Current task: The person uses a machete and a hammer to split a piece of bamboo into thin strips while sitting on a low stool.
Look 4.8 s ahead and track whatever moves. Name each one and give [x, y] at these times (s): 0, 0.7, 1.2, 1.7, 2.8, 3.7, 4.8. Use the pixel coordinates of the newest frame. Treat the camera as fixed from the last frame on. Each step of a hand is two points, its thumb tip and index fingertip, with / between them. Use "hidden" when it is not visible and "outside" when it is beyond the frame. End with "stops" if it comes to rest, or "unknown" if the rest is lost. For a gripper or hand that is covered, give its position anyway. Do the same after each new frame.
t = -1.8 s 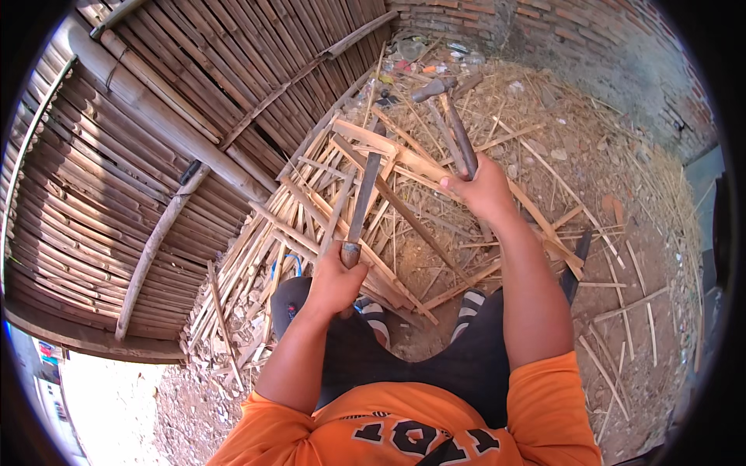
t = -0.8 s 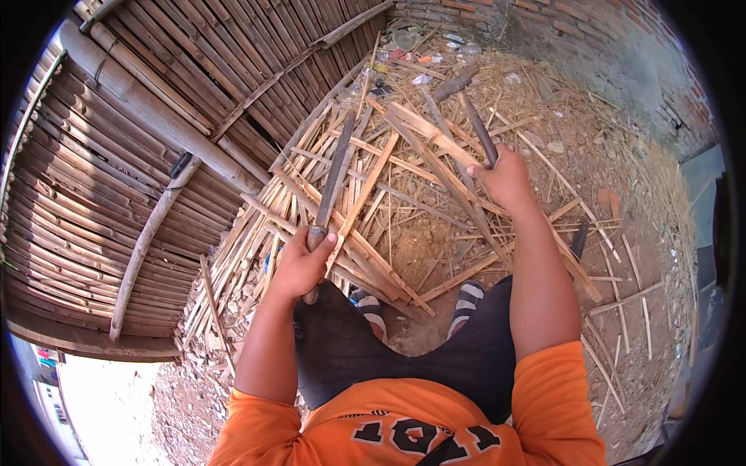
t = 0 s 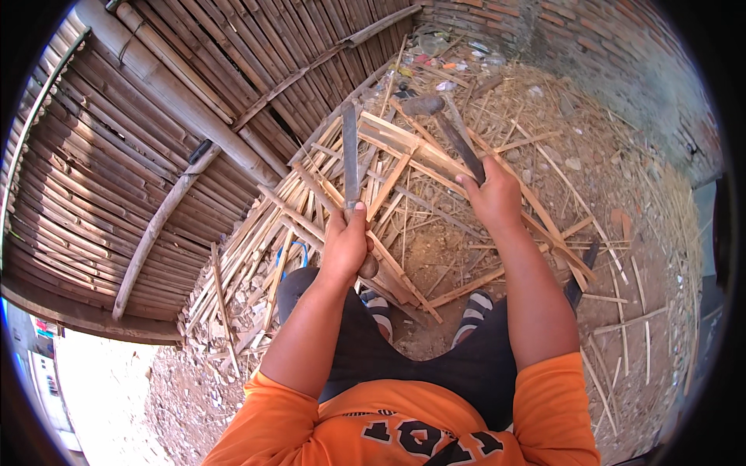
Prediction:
machete: [351, 169] [322, 134] [333, 112] [391, 108] [381, 120] [415, 190] [375, 185]
hammer: [451, 133] [448, 138] [445, 130] [492, 105] [530, 119] [485, 119] [479, 111]
pale bamboo slat: [420, 150] [396, 147] [394, 160] [440, 191] [452, 191] [446, 192] [454, 189]
brownish bamboo slat: [420, 186] [381, 176] [407, 194] [418, 178] [416, 179] [433, 179] [411, 193]
left hand: [361, 203]/[361, 218] [382, 186]/[360, 180] [389, 165]/[373, 159] [421, 177]/[399, 169] [407, 180]/[383, 175] [397, 230]/[372, 228] [350, 229]/[329, 225]
right hand: [461, 178]/[479, 172] [430, 195]/[447, 189] [424, 189]/[439, 172] [437, 159]/[451, 160] [465, 142]/[471, 150] [452, 155]/[464, 158] [493, 169]/[502, 172]

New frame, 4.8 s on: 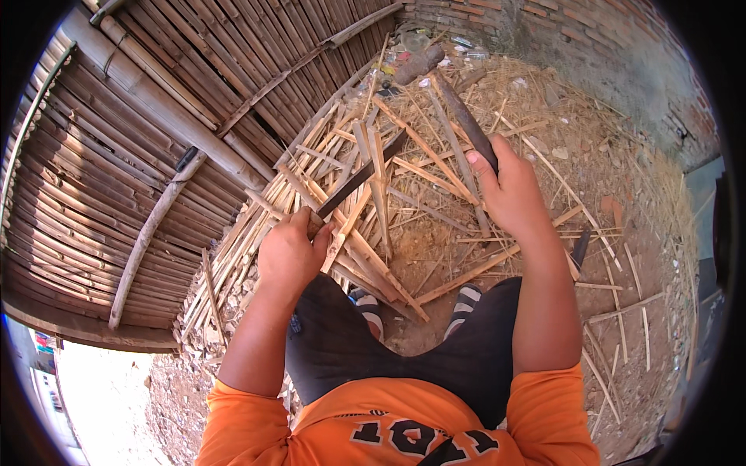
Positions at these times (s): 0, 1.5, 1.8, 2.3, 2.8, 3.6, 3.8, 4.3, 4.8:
machete: [353, 183] [350, 194] [351, 195] [357, 198] [341, 191] [345, 206] [361, 213] [337, 205] [282, 148]
hammer: [452, 103] [437, 126] [438, 131] [450, 115] [422, 179] [442, 112] [412, 112] [473, 101] [579, 126]
brownish bamboo slat: [379, 186] [381, 191] [380, 192] [386, 193] [371, 182] [369, 190] [391, 202] [424, 199] [472, 180]
left hand: [330, 227]/[309, 224] [324, 236]/[305, 228] [323, 235]/[303, 230] [328, 239]/[310, 228] [318, 231]/[301, 229] [326, 247]/[307, 243] [343, 248]/[325, 244] [326, 241]/[307, 245] [286, 185]/[285, 197]
right hand: [468, 160]/[479, 163] [460, 175]/[475, 178] [461, 179]/[474, 178] [462, 174]/[473, 179] [453, 203]/[466, 200] [423, 176]/[445, 175] [388, 181]/[416, 167] [435, 163]/[455, 158] [534, 132]/[542, 132]

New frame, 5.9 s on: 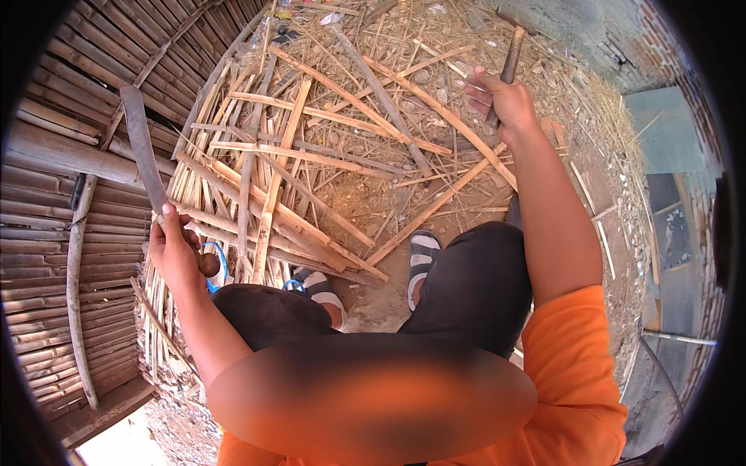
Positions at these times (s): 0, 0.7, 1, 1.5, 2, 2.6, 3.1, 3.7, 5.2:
machete: [145, 161] [158, 154] [172, 143] [191, 139] [194, 136] [182, 137] [159, 149] [144, 171] hidden
hammer: [511, 61] [498, 178] [529, 176] [527, 177] [526, 185] [562, 196] [703, 145] hidden hidden
long wide bamboo slat: [449, 116] [449, 116] [449, 116] [459, 122] [458, 126] [479, 123] [575, 92] [518, 81] [278, 59]
left hand: [166, 205]/[178, 214] [169, 196]/[179, 202] [184, 186]/[191, 195] [203, 183]/[208, 194] [206, 179]/[209, 192] [198, 184]/[207, 193] [187, 187]/[200, 197] [168, 201]/[184, 208] [59, 233]/[57, 216]
right hand: [477, 71]/[477, 80] [491, 204]/[497, 205] [520, 200]/[525, 199] [519, 206]/[525, 204] [517, 216]/[524, 213] [544, 217]/[548, 218] [676, 136]/[680, 146] unknown

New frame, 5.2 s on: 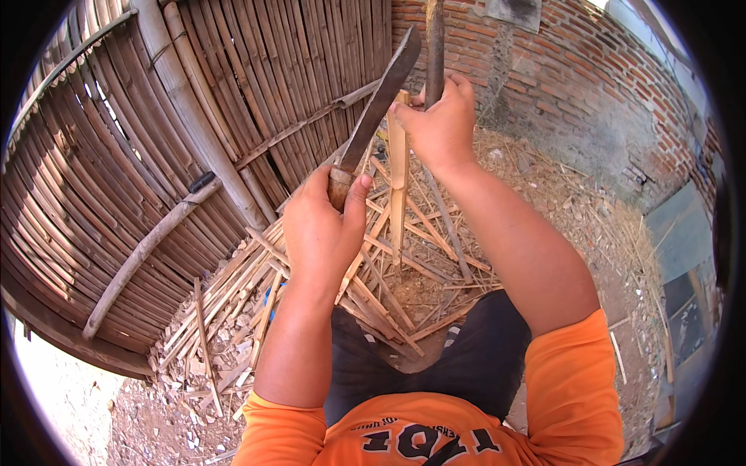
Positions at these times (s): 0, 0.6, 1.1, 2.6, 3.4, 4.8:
machete: [373, 114] [373, 109] [348, 102] [353, 115] [378, 114] [400, 135]
hammer: [435, 41] [429, 44] [471, 30] [445, 61] [455, 47] [472, 89]
long wide bamboo slat: [399, 172] [397, 175] [385, 178] [393, 191] [407, 192] [422, 198]
left hand: [368, 177]/[330, 173] [360, 173]/[328, 169] [319, 162]/[289, 165] [320, 171]/[292, 178] [343, 178]/[312, 185] [363, 193]/[329, 192]
right hand: [398, 106]/[423, 85] [393, 107]/[419, 90] [499, 69]/[509, 84] [499, 71]/[514, 94] [508, 66]/[516, 82] [512, 113]/[523, 124]

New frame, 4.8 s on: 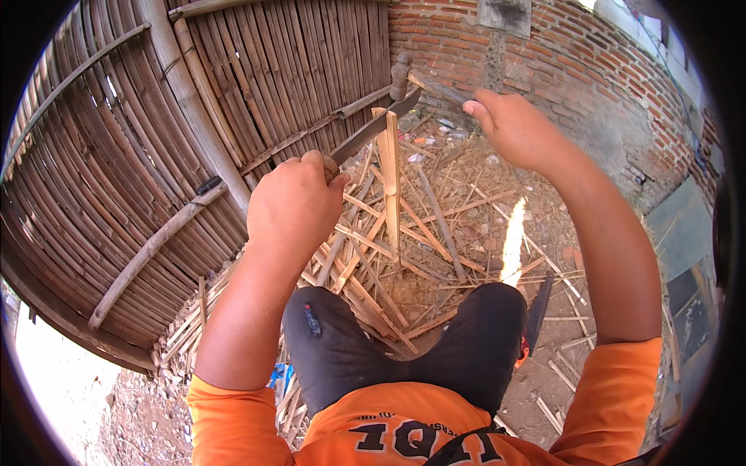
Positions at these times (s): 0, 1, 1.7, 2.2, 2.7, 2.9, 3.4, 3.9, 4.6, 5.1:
machete: [369, 130] [356, 134] [355, 137] [361, 144] [369, 153] [371, 153] [378, 167] [364, 161] [368, 165] [373, 166]
hammer: [432, 89] [467, 32] [438, 139] [423, 98] [439, 92] [447, 87] [434, 136] [437, 157] [484, 77] [467, 79]
left hand: [339, 179]/[311, 180] [325, 189]/[293, 188] [329, 194]/[297, 195] [330, 197]/[300, 196] [335, 205]/[307, 204] [339, 206]/[311, 205] [341, 214]/[314, 211] [335, 214]/[308, 213] [338, 214]/[311, 212] [342, 214]/[316, 212]
right hand: [467, 105]/[484, 115] [498, 71]/[509, 94] [474, 131]/[490, 141] [464, 101]/[481, 119] [477, 109]/[490, 123] [478, 117]/[490, 132] [466, 141]/[481, 157] [473, 156]/[489, 169] [488, 102]/[495, 125] [478, 120]/[484, 138]

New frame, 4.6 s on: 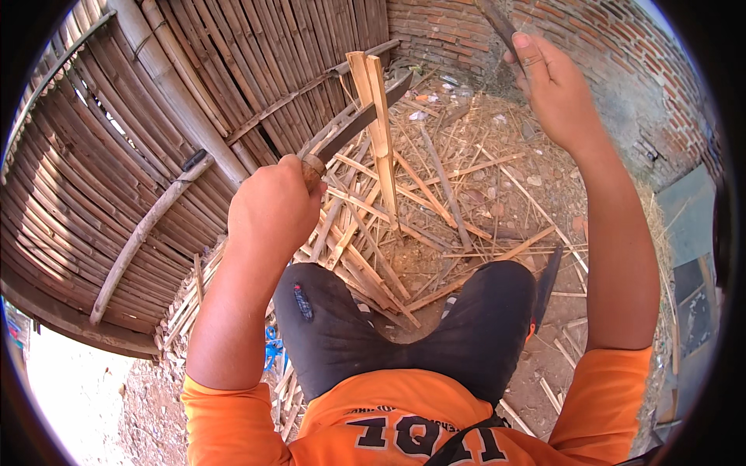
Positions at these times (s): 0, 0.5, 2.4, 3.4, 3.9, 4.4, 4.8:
machete: [353, 127] [360, 129] [366, 140] [368, 146] [362, 141] [364, 144] [354, 145]
hammer: [495, 20] [474, 23] [495, 26] [481, 37] [490, 43] [489, 47] [466, 30]
left hand: [319, 188]/[288, 188] [324, 188]/[294, 186] [329, 198]/[301, 191] [320, 200]/[303, 193] [318, 199]/[299, 190] [315, 196]/[304, 190] [303, 197]/[301, 193]
right hand: [503, 50]/[511, 80] [490, 72]/[497, 95] [509, 74]/[514, 98] [497, 85]/[505, 100] [502, 84]/[509, 106] [484, 106]/[497, 122] [487, 77]/[496, 95]

